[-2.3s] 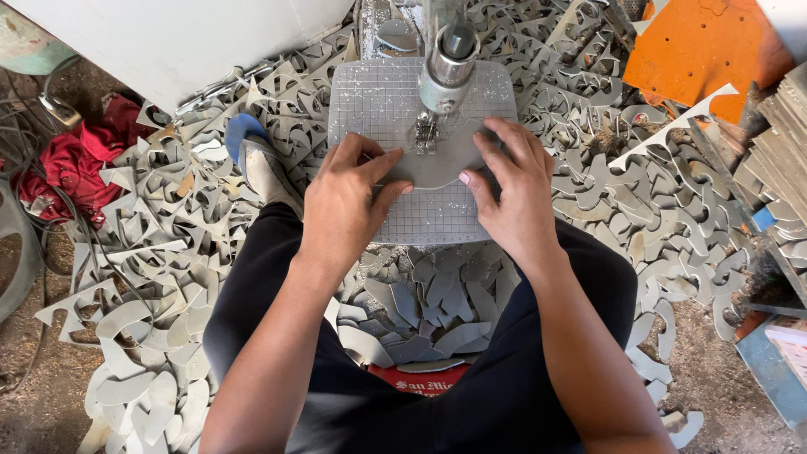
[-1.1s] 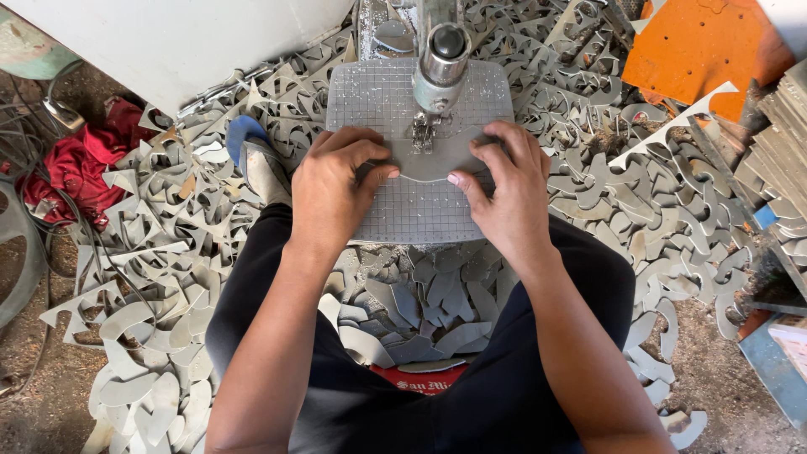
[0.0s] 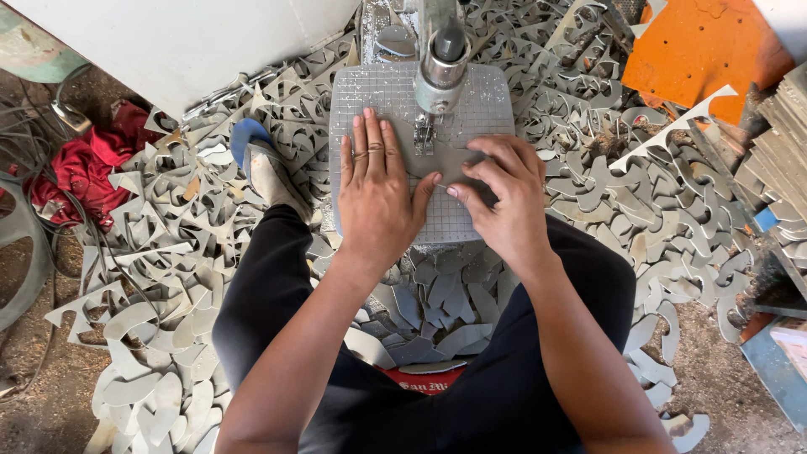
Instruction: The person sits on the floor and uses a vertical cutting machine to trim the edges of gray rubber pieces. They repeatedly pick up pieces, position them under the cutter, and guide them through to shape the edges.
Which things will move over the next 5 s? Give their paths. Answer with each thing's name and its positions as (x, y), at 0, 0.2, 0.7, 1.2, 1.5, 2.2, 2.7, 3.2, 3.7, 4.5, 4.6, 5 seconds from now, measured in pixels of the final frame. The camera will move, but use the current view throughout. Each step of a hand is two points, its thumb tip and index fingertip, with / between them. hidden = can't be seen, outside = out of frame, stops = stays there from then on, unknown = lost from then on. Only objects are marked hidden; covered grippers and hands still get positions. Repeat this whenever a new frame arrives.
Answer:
curved gray rubber piece: (436, 161) (434, 160) (432, 161) (428, 158) (425, 159) (423, 156) (420, 155) (420, 152) (420, 152) (417, 147) stops
left hand: (436, 172)/(379, 120) (435, 173)/(380, 117) (427, 172)/(390, 106) (424, 171)/(402, 98) (433, 183)/(398, 120) (437, 195)/(403, 116) (431, 196)/(410, 115) (424, 185)/(416, 111) (421, 194)/(407, 128) (413, 183)/(402, 127) (419, 182)/(403, 135) (429, 196)/(403, 142)
right hand: (452, 191)/(468, 177) (460, 194)/(467, 176) (455, 203)/(464, 179) (444, 206)/(468, 170) (439, 207)/(468, 173) (445, 207)/(468, 176) (435, 209)/(466, 181) (424, 207)/(458, 183) (417, 204)/(453, 182) (424, 192)/(451, 164) (451, 180)/(457, 135) (470, 179)/(446, 140)

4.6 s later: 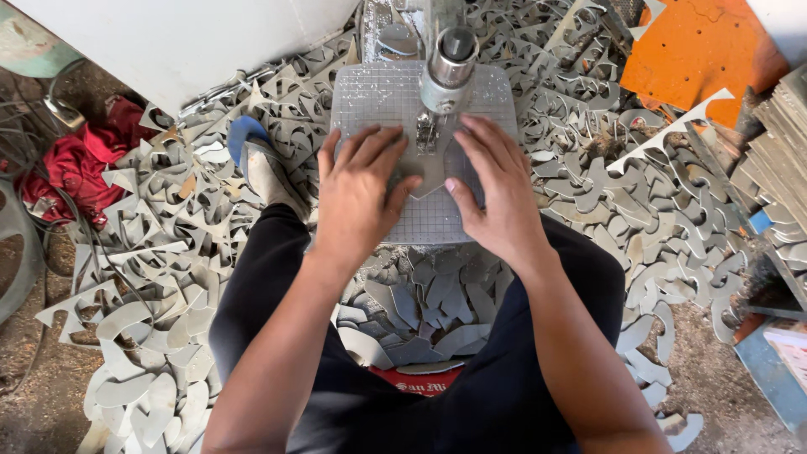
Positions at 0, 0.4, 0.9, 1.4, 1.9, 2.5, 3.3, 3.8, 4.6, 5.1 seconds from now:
curved gray rubber piece: (419, 146) (418, 142) (418, 137) (418, 131) (419, 123) (420, 118) (422, 113) (424, 107) (427, 102) (431, 97)
left hand: (420, 182)/(404, 135) (429, 196)/(405, 141) (422, 192)/(404, 136) (418, 186)/(403, 131) (417, 180)/(402, 128) (415, 174)/(399, 127) (413, 166)/(398, 123) (412, 163)/(399, 122) (411, 156)/(402, 110) (410, 151)/(414, 118)
right hand: (452, 180)/(458, 135) (471, 179)/(447, 140) (469, 177)/(447, 142) stops

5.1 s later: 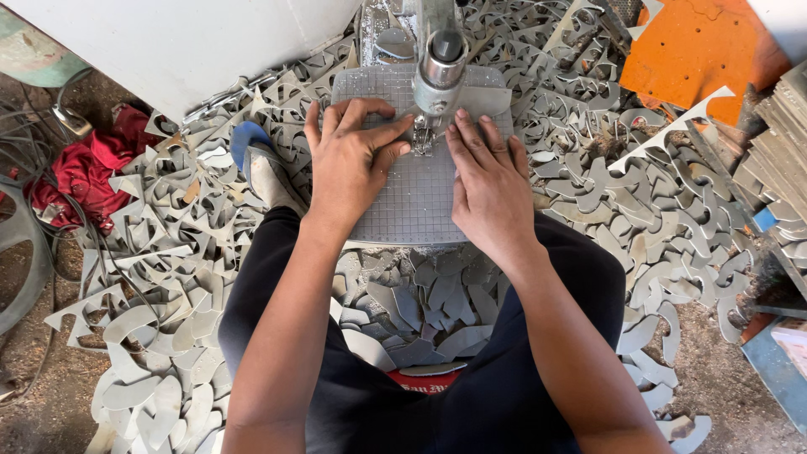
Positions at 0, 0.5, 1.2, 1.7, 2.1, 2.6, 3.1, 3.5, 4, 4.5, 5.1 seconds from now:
curved gray rubber piece: (429, 100) (431, 93) (358, 146) (399, 205) (641, 226) hidden hidden hidden hidden hidden hidden
curved gray rubber piece: hidden hidden hidden hidden hidden hidden hidden (458, 199) (536, 201) (444, 198) (443, 190)
left hand: (409, 152)/(413, 120) (405, 133)/(412, 105) (402, 214)/(371, 186) (411, 253)/(412, 249) (431, 335)/(441, 327) (411, 299)/(416, 275) (439, 319)/(439, 304) (416, 206)/(410, 188) (452, 243)/(447, 193) (406, 212)/(399, 213) (425, 210)/(398, 170)
right hand: (465, 174)/(454, 130) (465, 171)/(452, 124) (532, 140)/(556, 107) (458, 259)/(440, 224) (628, 247)/(622, 209) (456, 330)/(447, 325) (517, 253)/(496, 248) (504, 190)/(512, 155) (547, 210)/(567, 203) (463, 224)/(468, 176) (468, 223)/(459, 191)

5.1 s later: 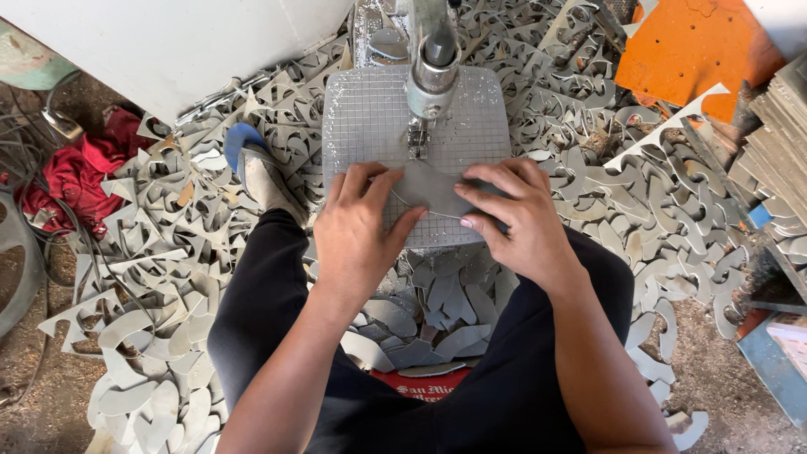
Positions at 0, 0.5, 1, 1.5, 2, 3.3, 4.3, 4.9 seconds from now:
curved gray rubber piece: (439, 192) (437, 188) (436, 187) (434, 185) (431, 184) (426, 180) (436, 184) (437, 180)
left hand: (420, 213)/(393, 173) (419, 207)/(397, 169) (420, 206)/(401, 169) (418, 200)/(401, 165) (412, 199)/(398, 161) (424, 192)/(392, 144) (426, 186)/(395, 130) (424, 183)/(398, 126)
right hand: (464, 225)/(455, 192) (461, 218)/(455, 187) (460, 215)/(454, 186) (456, 213)/(454, 187) (447, 215)/(449, 189) (433, 210)/(446, 187) (454, 216)/(479, 193) (448, 216)/(477, 196)

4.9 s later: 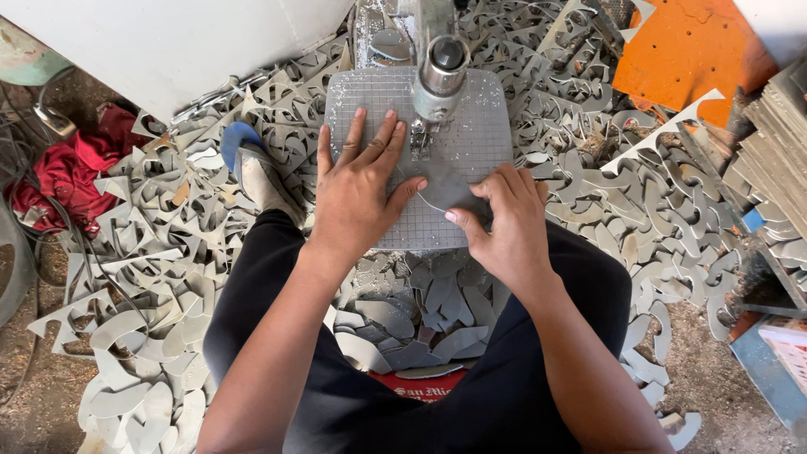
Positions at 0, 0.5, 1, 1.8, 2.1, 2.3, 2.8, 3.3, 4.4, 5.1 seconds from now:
curved gray rubber piece: (438, 182) (434, 178) (431, 174) (426, 175) (425, 173) (423, 172) (421, 168) (419, 166) (414, 164) (413, 156)
left hand: (424, 184)/(399, 127) (420, 177)/(402, 118) (416, 170)/(400, 110) (426, 192)/(394, 126) (424, 190)/(397, 124) (422, 188)/(398, 122) (415, 184)/(403, 119) (413, 180)/(397, 118) (421, 214)/(399, 138) (407, 200)/(390, 139)
right hand: (448, 218)/(478, 198) (440, 215)/(470, 199) (435, 212)/(466, 198) (439, 232)/(457, 199) (432, 232)/(450, 185) (428, 234)/(446, 189) (414, 232)/(440, 187) (406, 226)/(438, 187) (454, 190)/(454, 151) (454, 192)/(455, 153)

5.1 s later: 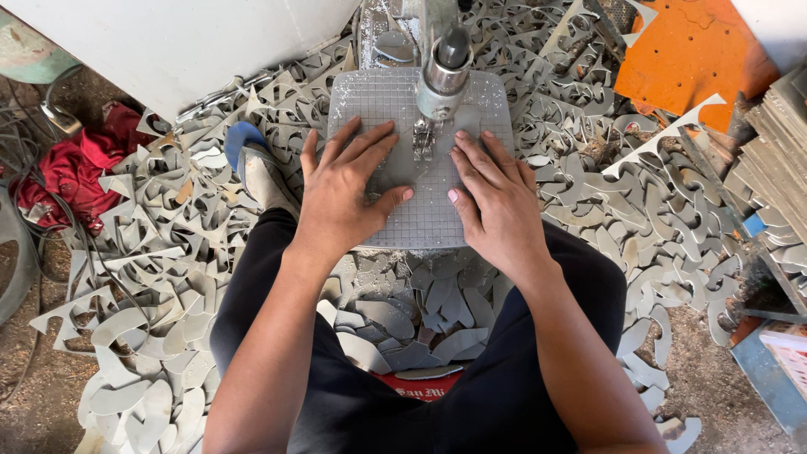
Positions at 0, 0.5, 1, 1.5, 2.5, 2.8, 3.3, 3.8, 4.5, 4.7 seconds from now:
curved gray rubber piece: (415, 156) (416, 150) (419, 144) (419, 137) (418, 111) (384, 91) (342, 164) (368, 198) (644, 224) (643, 204)
left hand: (409, 199)/(393, 139) (401, 190)/(389, 138) (394, 179)/(386, 135) (391, 166)/(384, 134) (386, 133)/(402, 109) (383, 131)/(374, 112) (389, 228)/(363, 228) (323, 174)/(325, 165) (332, 266)/(322, 254) (371, 318)/(371, 296)
right hand: (455, 192)/(457, 154) (456, 193)/(457, 155) (458, 195)/(457, 160) (459, 202)/(457, 165) (455, 190)/(456, 151) (475, 190)/(494, 148) (407, 250)/(401, 201) (412, 250)/(423, 246) (558, 273)/(547, 264) (444, 317)/(450, 314)

